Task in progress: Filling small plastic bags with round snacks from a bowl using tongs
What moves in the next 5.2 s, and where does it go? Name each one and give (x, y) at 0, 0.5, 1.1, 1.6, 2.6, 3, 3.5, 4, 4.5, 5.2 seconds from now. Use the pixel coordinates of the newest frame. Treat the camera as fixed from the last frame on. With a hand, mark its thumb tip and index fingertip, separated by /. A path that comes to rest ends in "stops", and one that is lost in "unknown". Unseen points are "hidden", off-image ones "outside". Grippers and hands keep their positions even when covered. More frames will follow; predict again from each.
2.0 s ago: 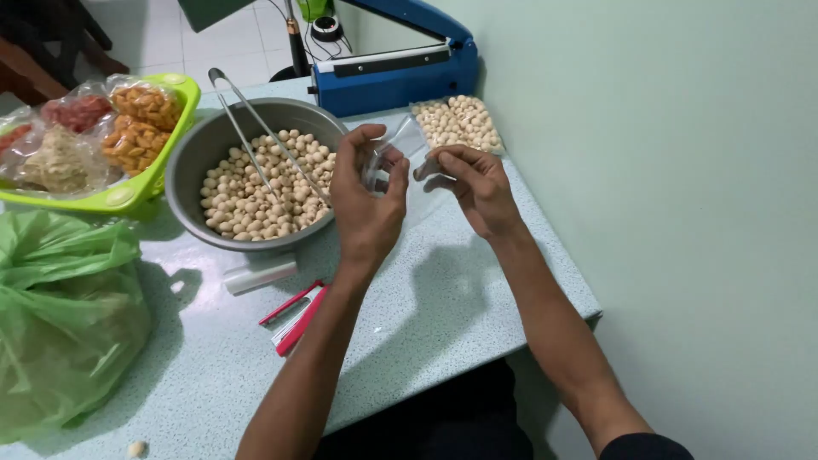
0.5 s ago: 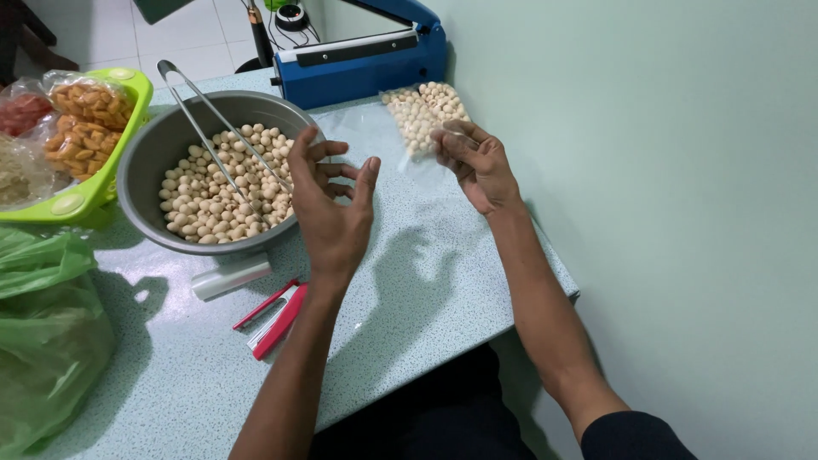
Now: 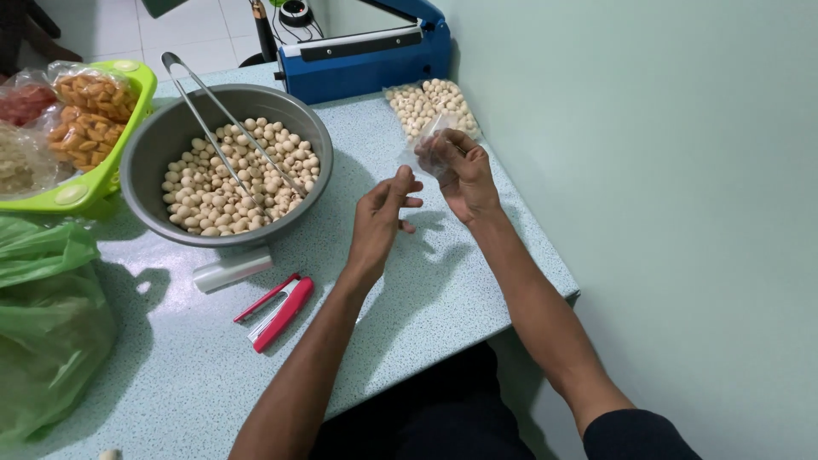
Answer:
small clear plastic bag: (429, 147) (410, 166) (387, 172) (394, 163) (386, 190) (387, 184) (384, 192) (378, 188) (388, 193) (389, 197)
left hand: (408, 166)/(416, 180) (396, 173)/(407, 182) (391, 167)/(381, 168) (368, 173)/(374, 169) (383, 181)/(377, 167) (383, 183)/(377, 173) (386, 184)/(375, 173) (361, 188)/(359, 167) (374, 198)/(373, 190) (383, 188)/(381, 178)
right hand: (438, 140)/(436, 134) (404, 165)/(414, 145) (399, 170)/(402, 164) (393, 189)/(399, 185) (387, 186)/(386, 173) (407, 183)/(388, 171) (399, 180)/(390, 173) (406, 201)/(383, 165) (410, 201)/(381, 152) (400, 198)/(385, 155)

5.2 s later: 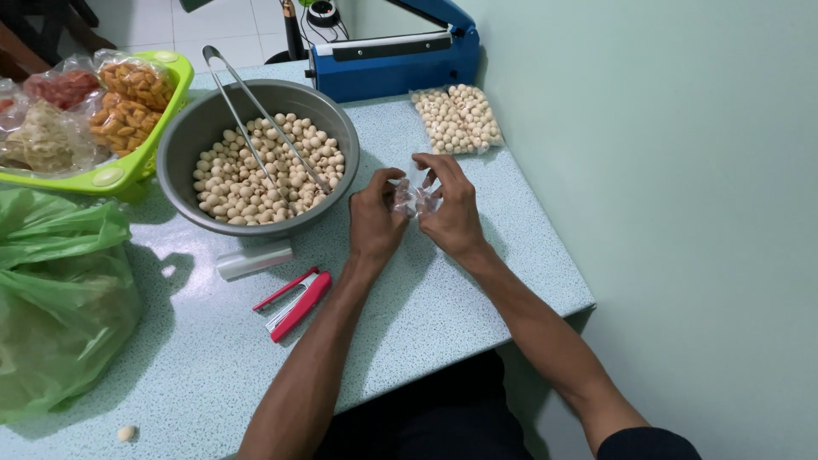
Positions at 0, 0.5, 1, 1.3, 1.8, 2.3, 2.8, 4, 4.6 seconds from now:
small clear plastic bag: (413, 197) (406, 190) (425, 193) (430, 197) (438, 191) (445, 189) stops
left hand: (408, 187)/(406, 178) (401, 181)/(395, 175) (418, 193)/(415, 176) (410, 191)/(413, 171) (401, 165)/(408, 167) (434, 194)/(436, 190) (418, 175)/(423, 182) (407, 182)/(415, 157) (420, 193)/(422, 193)
right hand: (423, 198)/(412, 155) (418, 195)/(415, 160) (443, 174)/(429, 176) (402, 216)/(402, 155) (416, 212)/(418, 169) (425, 203)/(424, 169) (416, 205)/(419, 173) stops

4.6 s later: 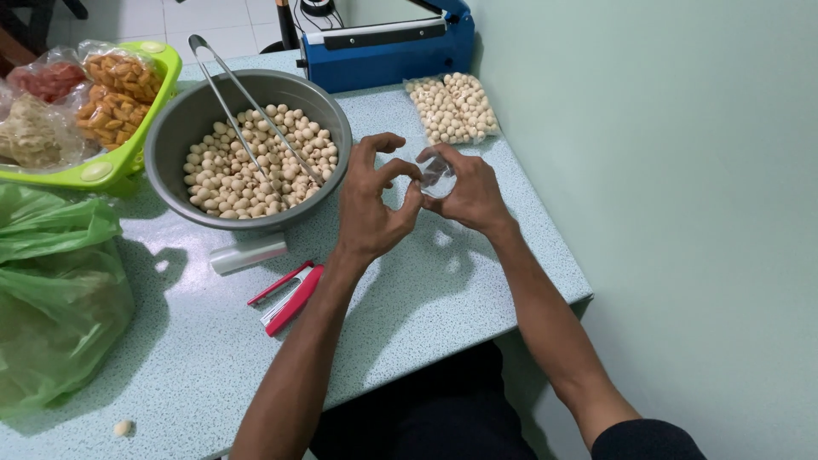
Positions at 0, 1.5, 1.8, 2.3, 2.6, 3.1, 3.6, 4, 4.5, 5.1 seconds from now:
small clear plastic bag: (437, 178) (431, 192) (431, 183) (433, 183) (426, 184) (420, 196) (402, 150) (394, 168) (400, 181) (391, 192)
metal tongs: (245, 110) (245, 110) (245, 110) (245, 110) (245, 110) (249, 108) (154, 91) (199, 104) (223, 112) (147, 115)
left hand: (413, 184)/(415, 184) (420, 189)/(423, 182) (437, 190)/(422, 171) (420, 191)/(421, 178) (359, 131)/(361, 118) (277, 105)/(247, 129) (197, 86)/(171, 94) (248, 140)/(206, 130) (263, 147)/(229, 132) (207, 113)/(197, 121)
right hand: (411, 198)/(418, 160) (403, 205)/(407, 169) (412, 201)/(413, 169) (406, 198)/(417, 166) (407, 197)/(413, 171) (392, 212)/(401, 181) (370, 172)/(383, 142) (366, 186)/(373, 158) (364, 199)/(370, 168) (356, 205)/(356, 175)

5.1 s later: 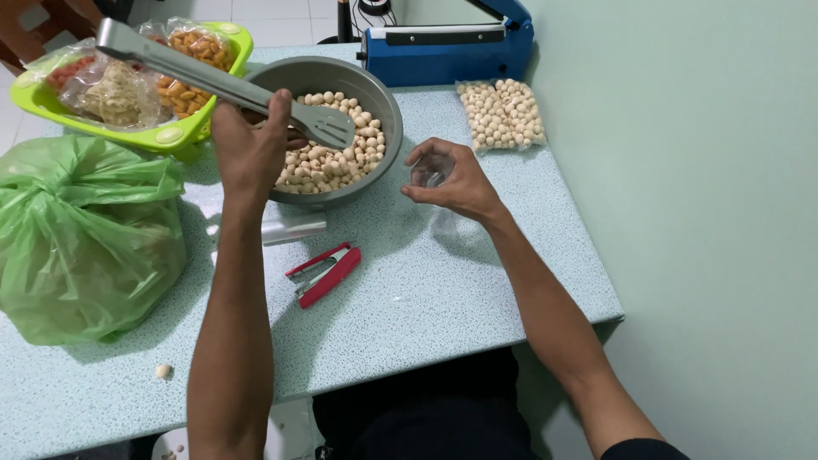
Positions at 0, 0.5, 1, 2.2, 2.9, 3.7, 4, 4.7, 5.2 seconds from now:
small clear plastic bag: (437, 185) (429, 193) (423, 208) (426, 196) (424, 195) (422, 200) (421, 200) (425, 188) (425, 189)
metal tongs: (227, 87) (228, 86) (285, 98) (286, 97) (249, 92) (283, 90) (294, 92) (310, 101) (308, 107)
left hand: (280, 91)/(267, 98) (284, 93)/(269, 106) (334, 96)/(343, 117) (326, 123)/(289, 111) (296, 113)/(271, 112) (335, 103)/(330, 114) (353, 110)/(348, 120) (361, 144)/(323, 118) (342, 148)/(314, 119)
right hand: (402, 194)/(405, 166) (394, 201)/(397, 176) (398, 216)/(392, 188) (395, 204)/(398, 176) (391, 201)/(394, 175) (391, 206)/(390, 180) (390, 206)/(386, 171) (392, 190)/(399, 161) (392, 190)/(398, 164)

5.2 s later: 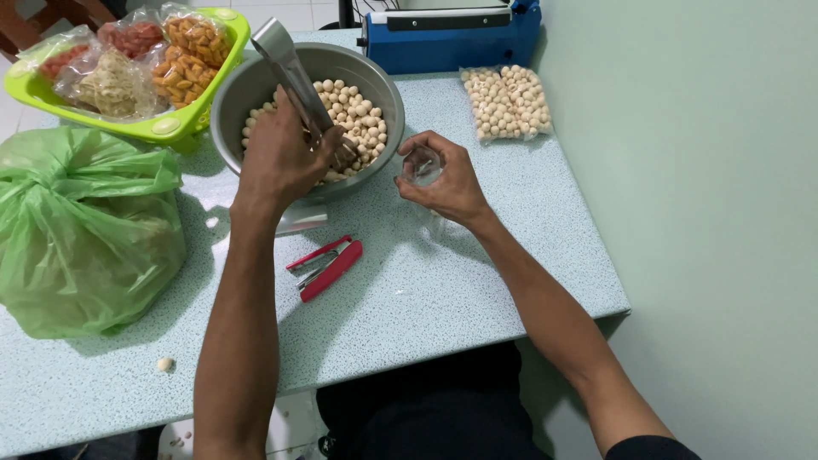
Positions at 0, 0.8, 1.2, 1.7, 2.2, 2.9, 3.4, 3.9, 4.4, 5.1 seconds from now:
metal tongs: (305, 96) (235, 75) (290, 82) (285, 80) (305, 91) (287, 91) (268, 84) (234, 72) (283, 80) (311, 94)
left hand: (341, 138)/(312, 108) (299, 85)/(280, 89) (355, 101)/(337, 91) (355, 107)/(337, 92) (370, 111)/(349, 90) (332, 122)/(300, 102) (320, 111)/(289, 97) (305, 84)/(295, 100) (347, 97)/(338, 100) (360, 131)/(330, 109)

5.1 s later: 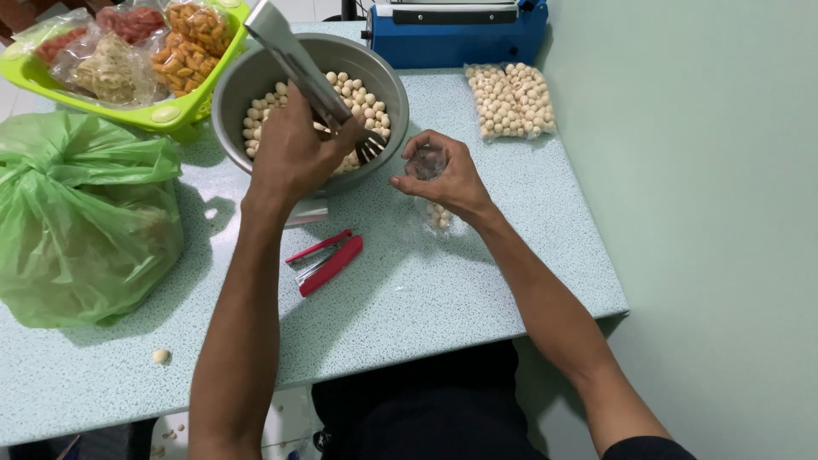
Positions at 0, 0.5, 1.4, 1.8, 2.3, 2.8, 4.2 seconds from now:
metal tongs: (316, 86) (324, 88) (248, 64) (298, 70) (267, 66) (280, 75) (280, 67)
left hand: (365, 124)/(335, 101) (350, 131)/(330, 106) (307, 74)/(286, 88) (363, 94)/(347, 85) (315, 83)/(254, 62) (332, 95)/(294, 88) (337, 72)/(314, 75)

